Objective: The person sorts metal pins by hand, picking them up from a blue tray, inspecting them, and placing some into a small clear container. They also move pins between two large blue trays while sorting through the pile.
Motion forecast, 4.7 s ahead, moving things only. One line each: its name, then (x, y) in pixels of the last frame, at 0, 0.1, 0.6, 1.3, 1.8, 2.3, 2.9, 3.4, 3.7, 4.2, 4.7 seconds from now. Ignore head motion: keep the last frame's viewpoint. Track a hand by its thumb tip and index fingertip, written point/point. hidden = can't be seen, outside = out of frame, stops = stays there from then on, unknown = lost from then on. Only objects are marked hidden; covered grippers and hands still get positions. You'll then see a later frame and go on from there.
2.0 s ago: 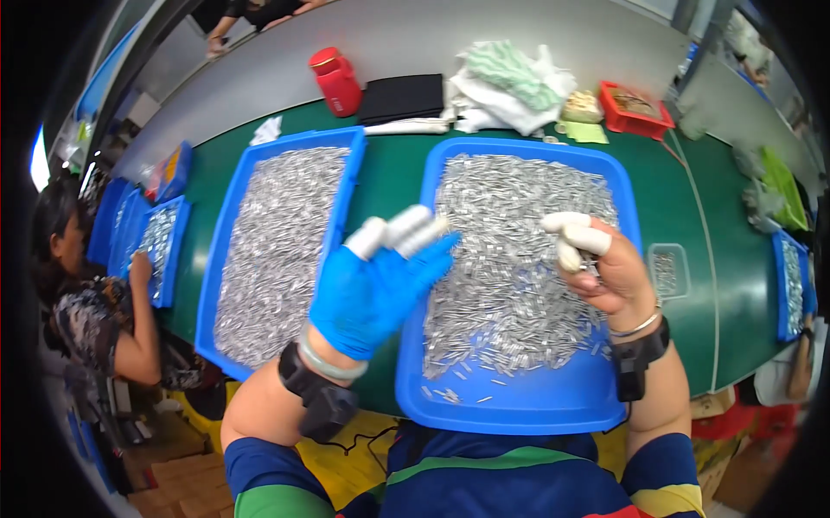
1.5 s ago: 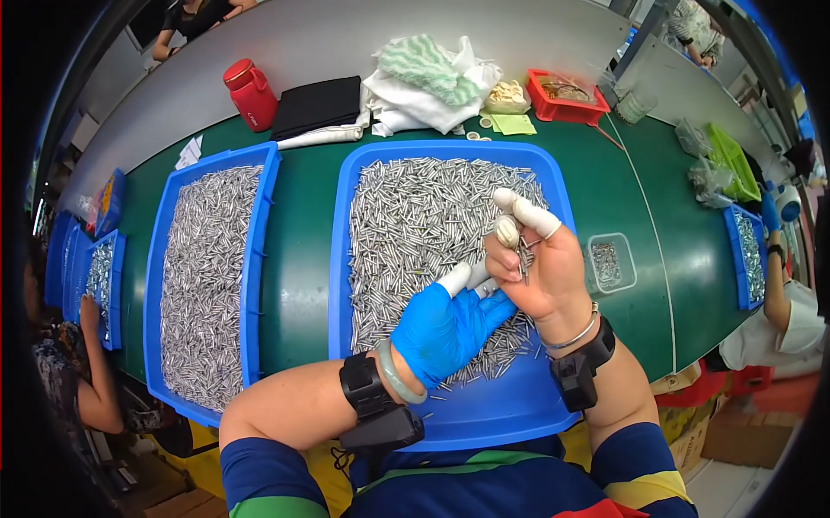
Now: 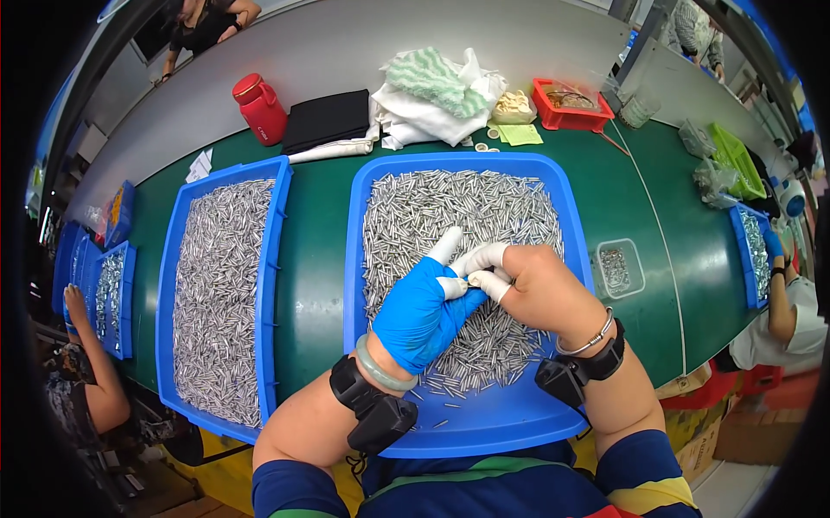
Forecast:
handful of metal pins: hidden hidden hidden (529, 247) (533, 246) (492, 285) (482, 281) (473, 274) (473, 278) (474, 278) (480, 285)
left hand: (462, 288)/(460, 237) (465, 286)/(467, 236) (461, 290)/(475, 240) (458, 264)/(501, 256) (456, 258)/(503, 253) (458, 260)/(497, 252) (451, 257)/(490, 242) (423, 244)/(482, 237) (417, 242)/(489, 239) (427, 249)/(491, 240) (426, 253)/(493, 243)
right hand: (480, 282)/(469, 269) (483, 278)/(476, 268) (630, 254)/(628, 253) (534, 192)/(505, 185) (563, 184)/(528, 179) (560, 190)/(523, 185) (521, 228)/(497, 236) (483, 296)/(479, 281) (476, 298)/(485, 287) stops

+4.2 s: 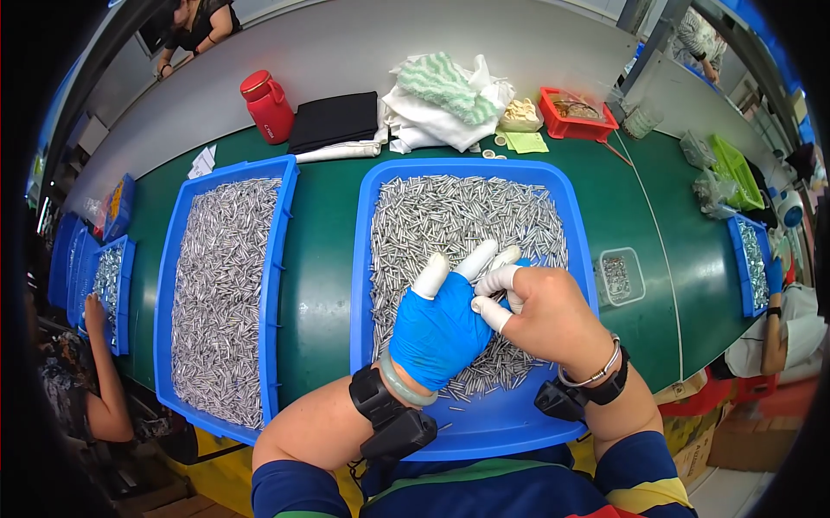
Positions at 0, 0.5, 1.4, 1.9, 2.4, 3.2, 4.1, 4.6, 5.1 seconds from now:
handful of metal pins: (482, 284) (488, 291) (484, 292) (485, 290) (489, 300) (491, 289) (486, 292) (488, 299) (493, 306)
left hand: (437, 254)/(498, 246) (436, 258)/(501, 249) (435, 256)/(499, 252) (433, 255)/(499, 250) (439, 258)/(502, 252) (439, 254)/(497, 251) (440, 256)/(496, 248) (483, 284)/(497, 257) (498, 296)/(503, 265)
right hand: (487, 309)/(491, 295) (486, 308)/(493, 295) (493, 304)/(498, 300) (494, 302)/(499, 295) (499, 302)/(505, 299) (595, 282)/(593, 277) (518, 305)/(514, 285) (510, 304)/(507, 292) (522, 314)/(521, 300)

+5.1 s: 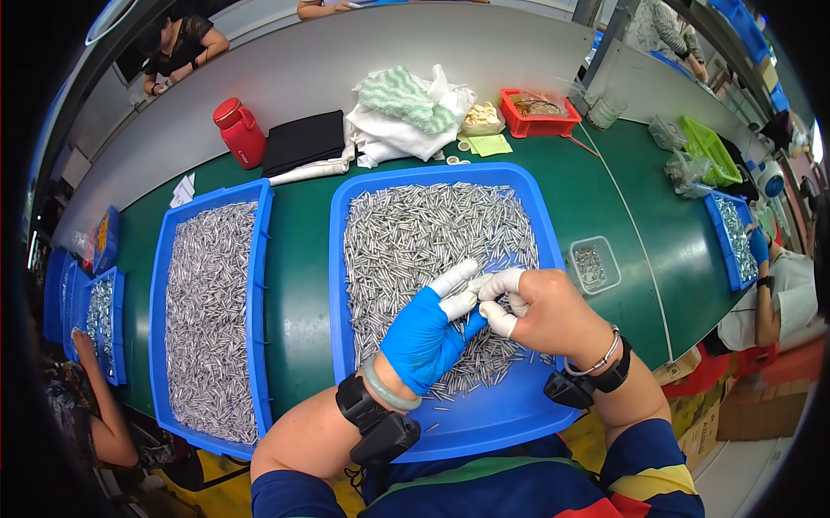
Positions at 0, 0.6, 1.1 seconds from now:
handful of metal pins: (464, 306) (438, 292) (424, 307)
left hand: (467, 296)/(472, 266) (423, 273)/(445, 252) (395, 270)/(428, 255)
right hand: (492, 311)/(490, 297) (572, 267)/(575, 261) (577, 226)/(562, 217)

